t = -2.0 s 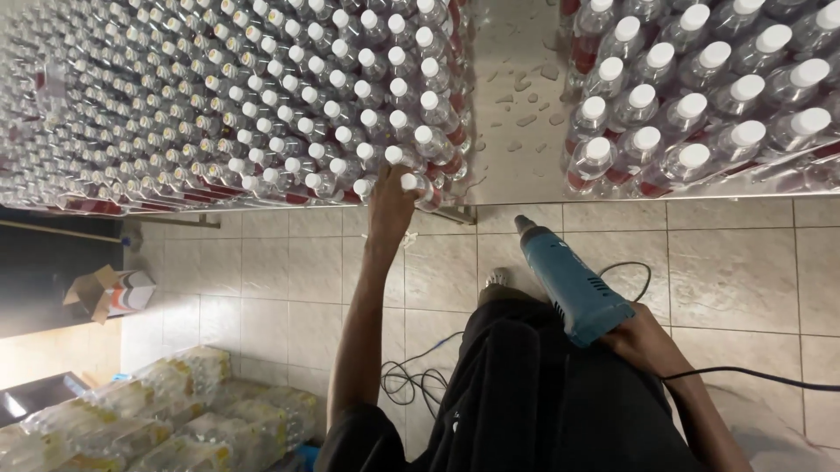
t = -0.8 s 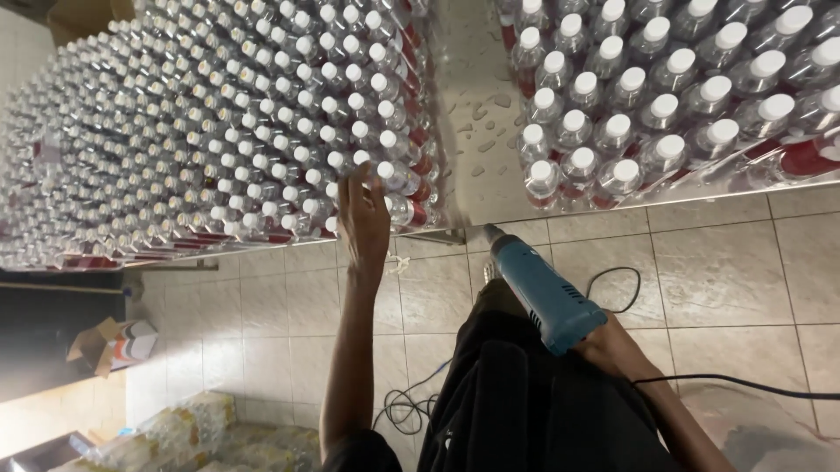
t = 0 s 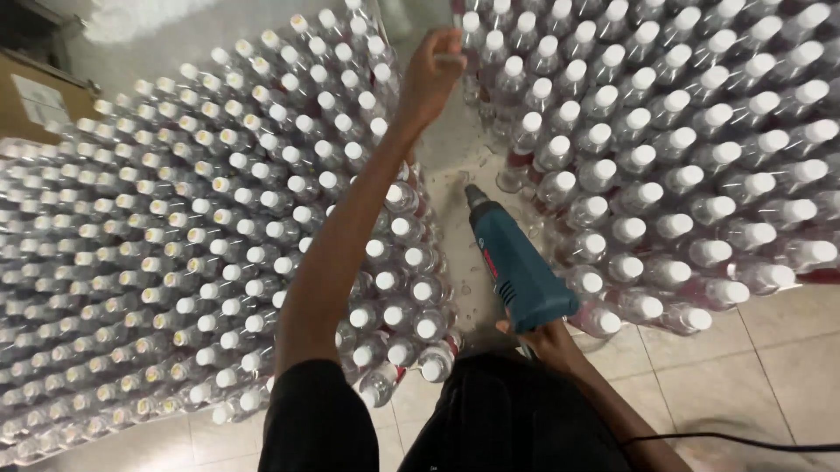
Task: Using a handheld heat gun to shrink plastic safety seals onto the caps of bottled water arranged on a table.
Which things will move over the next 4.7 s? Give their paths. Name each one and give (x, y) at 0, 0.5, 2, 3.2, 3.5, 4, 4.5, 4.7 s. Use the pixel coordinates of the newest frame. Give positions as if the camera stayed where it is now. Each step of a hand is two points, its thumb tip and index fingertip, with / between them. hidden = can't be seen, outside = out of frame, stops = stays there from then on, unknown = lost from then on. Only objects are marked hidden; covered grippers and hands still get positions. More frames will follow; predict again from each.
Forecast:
blue heat gun: (517, 262) (502, 245) (484, 234) (481, 226) (488, 236) stops
white-capped water bottle: (470, 37) hidden (431, 90) hidden hidden hidden hidden hidden
white-capped water bottle: hidden hidden hidden outside (453, 65) (449, 77) (445, 74) (448, 68)
right hand: (503, 329)/(508, 309) (501, 302)/(507, 286) (493, 287)/(493, 272) (497, 267)/(494, 240) (502, 269)/(496, 253) (501, 271)/(513, 238) (504, 279)/(506, 250) (498, 281)/(509, 241)

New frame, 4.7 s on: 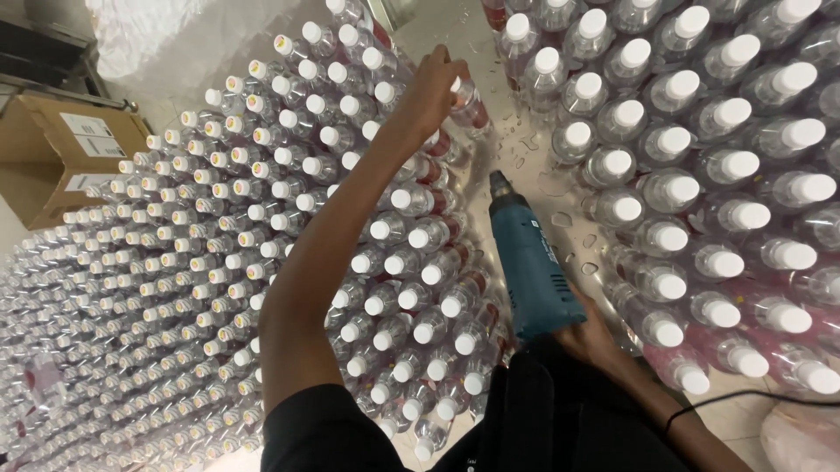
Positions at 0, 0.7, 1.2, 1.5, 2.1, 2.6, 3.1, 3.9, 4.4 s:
blue heat gun: (530, 262) (520, 268) (535, 280) (538, 264) (539, 265) (534, 263) (536, 264) (524, 273) (524, 276)
white-capped water bottle: (467, 104) (419, 37) (386, 8) stops
white-capped water bottle: hidden hidden (481, 67) (484, 109) (474, 111) (464, 103) (462, 97) (416, 41) (404, 39)
left hand: (451, 95)/(466, 79) outside (475, 29)/(473, 50) (491, 90)/(477, 80) (469, 98)/(482, 61) (442, 92)/(470, 68) (450, 82)/(455, 65) (400, 12)/(412, 18) (485, 52)/(532, 42)
right hand: (545, 319)/(553, 274) (545, 312)/(535, 296) (547, 334)/(550, 289) (551, 324)/(553, 290) (546, 324)/(551, 316) (552, 327)/(552, 293) (542, 321)/(558, 273) (537, 326)/(539, 284) (548, 328)/(544, 285)

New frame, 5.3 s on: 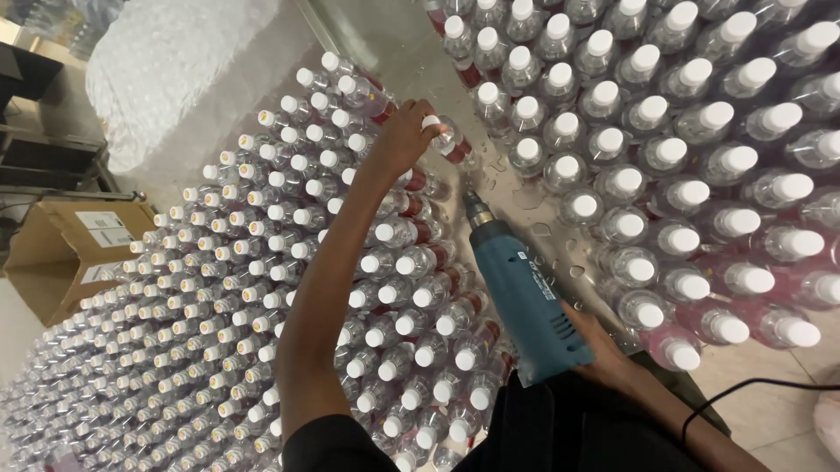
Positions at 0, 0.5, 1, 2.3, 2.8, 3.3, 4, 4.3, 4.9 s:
white-capped water bottle: (449, 139) (441, 135) (399, 120) (383, 114) stops
white-capped water bottle: (458, 46) (458, 46) (458, 46) (452, 155) (450, 161) (439, 159) (402, 143) stops
white-capped water bottle: (491, 108) (491, 108) (491, 108) (491, 108) (491, 108) (491, 108) (498, 119) (482, 150) (474, 166)
left hand: (445, 125)/(433, 118) (430, 128)/(425, 115) (385, 118)/(389, 104) (444, 165)/(448, 131) (440, 154)/(447, 141) (429, 156)/(436, 140) (459, 117)/(508, 98) (470, 139)/(479, 125) (473, 148)/(453, 147)
right hand: (547, 348)/(543, 325) (552, 344)/(547, 288) (540, 345)/(544, 292) (549, 341)/(547, 295) (551, 342)/(553, 286) (564, 350)/(556, 292) (556, 348)/(554, 302) (564, 357)/(554, 301) (568, 370)/(557, 304)

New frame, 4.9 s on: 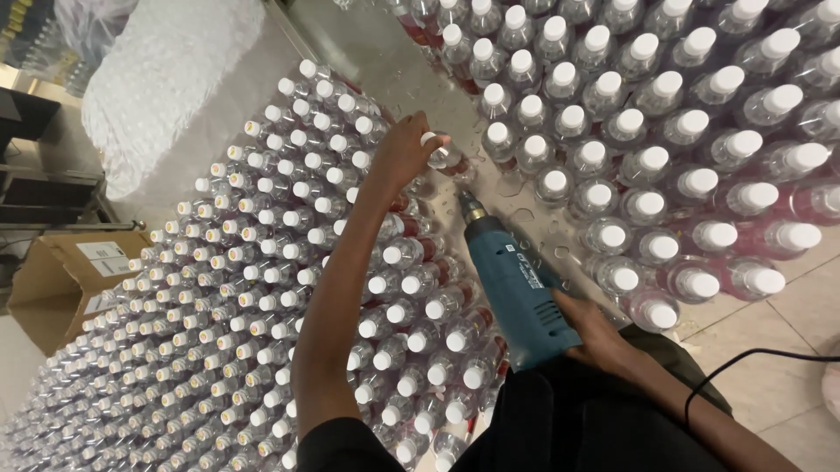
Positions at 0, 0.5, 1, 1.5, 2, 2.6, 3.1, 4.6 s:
blue heat gun: (516, 286) (515, 292) (519, 300) (508, 290) (516, 294) (546, 299) (557, 314) (529, 324)
white-capped water bottle: (448, 156) (441, 161) (430, 172) (401, 190) stops
white-capped water bottle: (500, 146) (500, 146) (500, 146) (500, 146) (500, 149) (478, 185) (473, 190) (448, 212)
left hand: (445, 138)/(427, 140) (434, 147)/(426, 143) (430, 157)/(410, 141) (395, 189)/(383, 176) (502, 153)/(512, 132) (457, 186)/(478, 168) (475, 176)/(471, 172) (443, 213)/(436, 198)
right hand: (557, 349)/(541, 284) (554, 349)/(537, 293) (555, 356)/(543, 296) (549, 348)/(544, 296) (554, 350)/(549, 300) (582, 356)/(574, 303) (580, 370)/(576, 326) (571, 377)/(554, 324)

